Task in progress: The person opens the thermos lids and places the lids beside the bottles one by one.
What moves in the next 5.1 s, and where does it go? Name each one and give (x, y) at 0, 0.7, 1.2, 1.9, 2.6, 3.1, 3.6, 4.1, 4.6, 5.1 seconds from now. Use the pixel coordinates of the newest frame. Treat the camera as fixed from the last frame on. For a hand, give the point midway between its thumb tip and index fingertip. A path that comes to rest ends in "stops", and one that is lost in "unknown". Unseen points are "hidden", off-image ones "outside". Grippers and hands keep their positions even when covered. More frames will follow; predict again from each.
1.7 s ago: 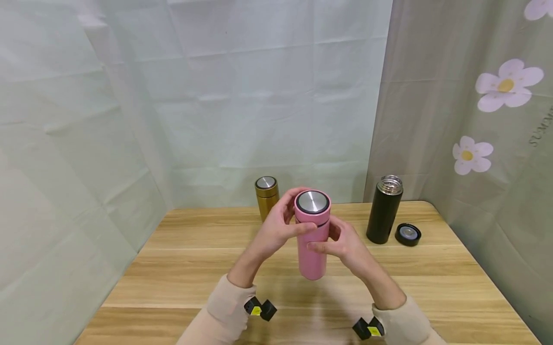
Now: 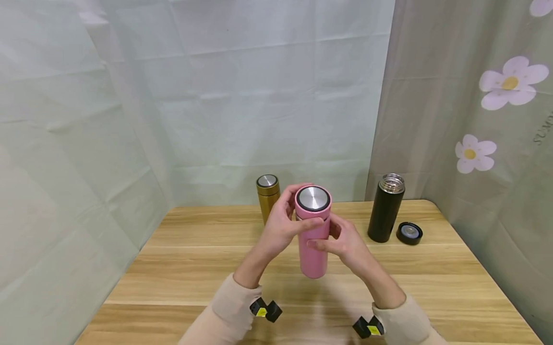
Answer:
pink thermos bottle: (314, 247) (314, 245) (315, 245) (316, 241) (317, 239) stops
pink thermos lid: (313, 203) (303, 194) (304, 192) (294, 189) (290, 186) (288, 189) (287, 196) (288, 202) (287, 205) (280, 209)
left hand: (308, 203) (298, 193) (297, 190) (290, 184) (284, 182) (281, 183) (278, 196) (281, 201) (278, 206) (270, 209)
right hand: (300, 228) (300, 226) (300, 226) (302, 224) stops

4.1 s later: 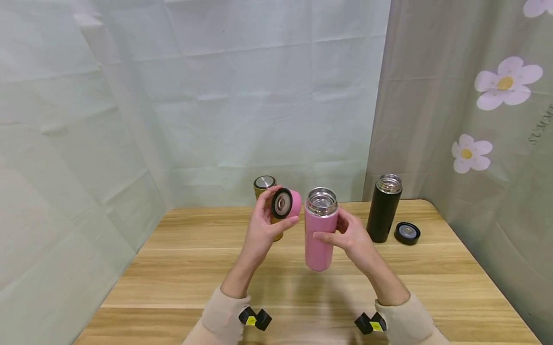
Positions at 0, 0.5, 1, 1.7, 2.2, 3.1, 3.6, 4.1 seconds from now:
pink thermos bottle: (320, 235) (319, 235) (315, 235) (310, 233) (302, 232) (265, 230) (240, 229) (223, 228)
pink thermos lid: (286, 203) (284, 206) (276, 210) (268, 214) (254, 216) (220, 223) (207, 232) (197, 237)
left hand: (279, 202) (276, 207) (268, 210) (260, 215) (246, 217) (212, 224) (199, 233) (189, 239)
right hand: (306, 221) (306, 222) (303, 222) (296, 218) (287, 217) (250, 214) (225, 219) (208, 218)

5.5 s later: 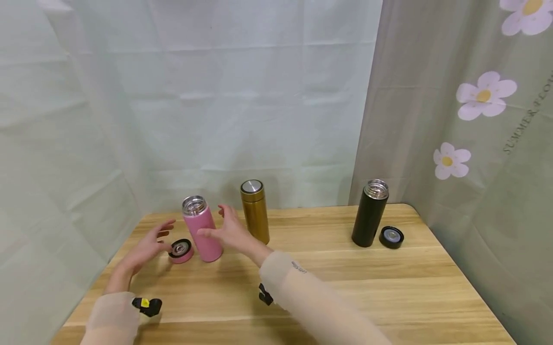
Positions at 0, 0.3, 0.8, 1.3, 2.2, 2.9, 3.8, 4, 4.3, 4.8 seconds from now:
left hand: (163, 234) (155, 218) (156, 200) (169, 194) (210, 196) (228, 198) (229, 198) (230, 198) (232, 200) (234, 201)
right hand: (199, 217) (201, 216) (219, 217) (239, 215) (273, 219) (280, 220) (280, 212) (278, 208) (276, 205) (271, 201)

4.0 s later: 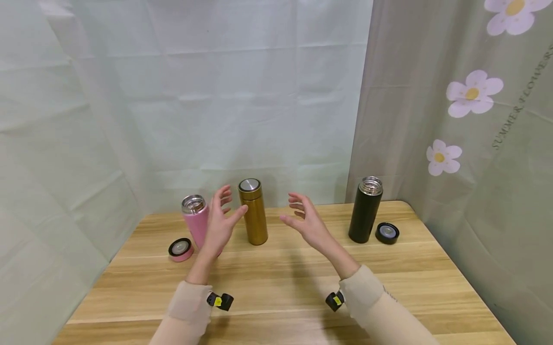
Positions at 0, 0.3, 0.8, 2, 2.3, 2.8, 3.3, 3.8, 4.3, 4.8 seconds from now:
gold thermos bottle: (255, 218) (255, 218) (255, 218) (255, 216) (255, 216) (255, 216) (262, 216) (275, 220) (283, 230) (290, 230)
gold thermos lid: (250, 189) (250, 189) (250, 189) (250, 189) (249, 188) (248, 186) (258, 185) (273, 188) (286, 196) (294, 196)
left hand: (229, 196) (230, 198) (233, 199) (244, 206) (245, 207) (246, 206) (254, 207) (268, 210) (282, 218) (291, 219)
right hand: (275, 205) (273, 202) (268, 198) (254, 190) (251, 190) (251, 188) (260, 187) (273, 189) (285, 192) (289, 190)

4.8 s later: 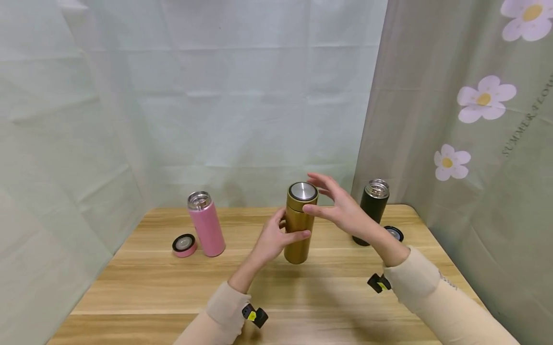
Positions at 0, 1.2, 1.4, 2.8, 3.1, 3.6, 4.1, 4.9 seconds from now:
right hand: (296, 191) (295, 196) (295, 195) (288, 201) (286, 195) stops

